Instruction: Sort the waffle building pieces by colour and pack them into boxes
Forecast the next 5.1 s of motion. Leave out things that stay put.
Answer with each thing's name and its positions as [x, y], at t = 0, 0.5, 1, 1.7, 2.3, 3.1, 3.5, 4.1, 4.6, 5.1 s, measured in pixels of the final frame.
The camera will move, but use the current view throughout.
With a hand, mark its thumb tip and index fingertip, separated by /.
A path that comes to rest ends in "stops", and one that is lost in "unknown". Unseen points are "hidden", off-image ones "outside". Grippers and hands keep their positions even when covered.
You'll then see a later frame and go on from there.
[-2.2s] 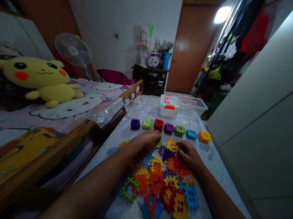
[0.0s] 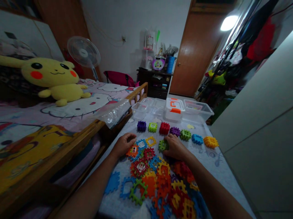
green waffle piece: [163, 145] [187, 130] [187, 133] stops
pile of mixed-colour waffle pieces: [158, 178] [158, 178] [158, 178] [165, 180] [163, 177] [163, 164] [160, 167] [159, 160] stops
left hand: [137, 139]/[136, 138] [137, 139]/[136, 138] [138, 140]/[137, 139] [149, 188]/[153, 162] outside/[173, 193] [166, 186]/[170, 170] [142, 203]/[147, 166] [147, 176]/[149, 156] [136, 156]/[137, 146] [134, 137]/[134, 135]
right hand: [166, 151]/[164, 143] [189, 135]/[188, 128] [188, 138]/[187, 127] [184, 172]/[182, 151] outside/[176, 181] [173, 187]/[171, 169] [164, 196]/[163, 172] [164, 169]/[160, 162] [171, 169]/[167, 164] [156, 190]/[154, 171]

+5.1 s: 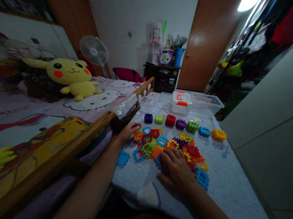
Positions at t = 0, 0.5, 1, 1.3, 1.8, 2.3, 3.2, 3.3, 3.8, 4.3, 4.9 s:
solid orange waffle piece: [157, 153] [157, 153] [157, 153] [156, 157] [179, 146] [178, 148] [159, 160] [159, 160] [160, 160] [160, 160] [170, 151]
left hand: [142, 127]/[141, 126] [142, 141]/[143, 130] [141, 133]/[141, 130] [140, 131]/[140, 127] [151, 130]/[153, 129] [161, 139]/[163, 137] [143, 131]/[143, 128] stops
right hand: [161, 172]/[160, 157] [174, 154]/[171, 150] [162, 160]/[162, 152] [158, 162]/[155, 152] [177, 150]/[181, 139] [181, 156]/[178, 140] [167, 166]/[156, 152] [164, 168]/[157, 154] [163, 167]/[160, 154] [160, 168]/[159, 157] [169, 157]/[169, 148]

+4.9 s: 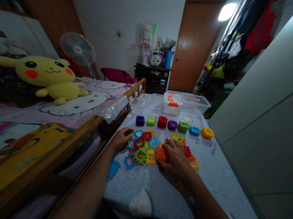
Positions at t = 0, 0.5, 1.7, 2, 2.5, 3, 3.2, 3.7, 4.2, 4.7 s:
solid orange waffle piece: [162, 154] [164, 151] [166, 154] [165, 152] [129, 123] stops
left hand: [134, 135]/[134, 132] [134, 132]/[133, 129] [163, 165]/[166, 154] [165, 163]/[166, 150] [131, 129]/[129, 123] [129, 128]/[130, 125] [128, 127]/[131, 125] [129, 128]/[131, 117] [128, 147]/[129, 134] [118, 170]/[123, 157]
right hand: [162, 160]/[161, 150] [163, 157]/[162, 145] [186, 141]/[183, 135] [195, 143]/[191, 139] [200, 146]/[198, 144] [198, 146]/[196, 145] stops

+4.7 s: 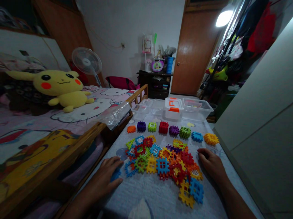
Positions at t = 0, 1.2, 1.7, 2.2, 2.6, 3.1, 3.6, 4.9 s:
red waffle piece with white window: [140, 150] hidden [142, 136] hidden hidden hidden [139, 144] [141, 140]
left hand: [119, 178]/[123, 164] [139, 147]/[143, 148] [140, 138]/[144, 134] [146, 144]/[149, 138] [148, 141]/[151, 138] [149, 146]/[150, 141] [138, 149]/[142, 141] [140, 146]/[143, 137]

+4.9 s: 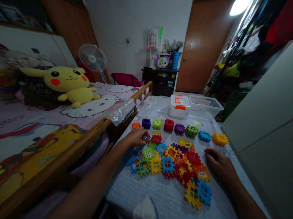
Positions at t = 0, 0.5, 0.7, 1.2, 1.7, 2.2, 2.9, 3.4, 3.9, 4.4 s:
red waffle piece: [157, 139] [157, 139] [158, 139] [160, 140] [160, 135] [170, 121] stops
red waffle piece with white window: [146, 137] [151, 135] [158, 135] [159, 138] [159, 134] [170, 119] stops
left hand: [145, 143]/[148, 135] [151, 140]/[154, 131] [157, 142]/[159, 135] [157, 144]/[160, 139] [158, 140]/[161, 135] [168, 125]/[171, 120] [162, 137]/[166, 132] [141, 138]/[140, 134] [140, 135]/[139, 135] [138, 135]/[137, 132]
right hand: [207, 154]/[205, 152] [207, 154]/[204, 153] [207, 154]/[204, 152] [207, 154]/[204, 153] [207, 154]/[204, 153] [207, 154]/[204, 153] [205, 154]/[201, 151] [194, 161]/[192, 149] [197, 161]/[193, 152] [193, 155]/[190, 153]

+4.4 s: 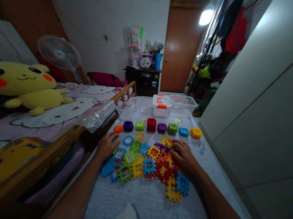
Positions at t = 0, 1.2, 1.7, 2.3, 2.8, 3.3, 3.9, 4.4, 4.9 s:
left hand: [119, 139]/[118, 136] [122, 132]/[121, 127] [117, 134]/[118, 128] [119, 134]/[122, 127] [118, 134]/[121, 124] [130, 139]/[131, 131] [127, 143]/[127, 138] [126, 141]/[126, 137] [126, 140]/[126, 138]
right hand: [173, 151]/[171, 150] [176, 153]/[173, 148] [176, 153]/[173, 148] [176, 153]/[173, 149] [178, 155]/[176, 152] [182, 149]/[181, 147] [177, 153]/[176, 146] [184, 147]/[184, 143] [170, 150]/[167, 146]

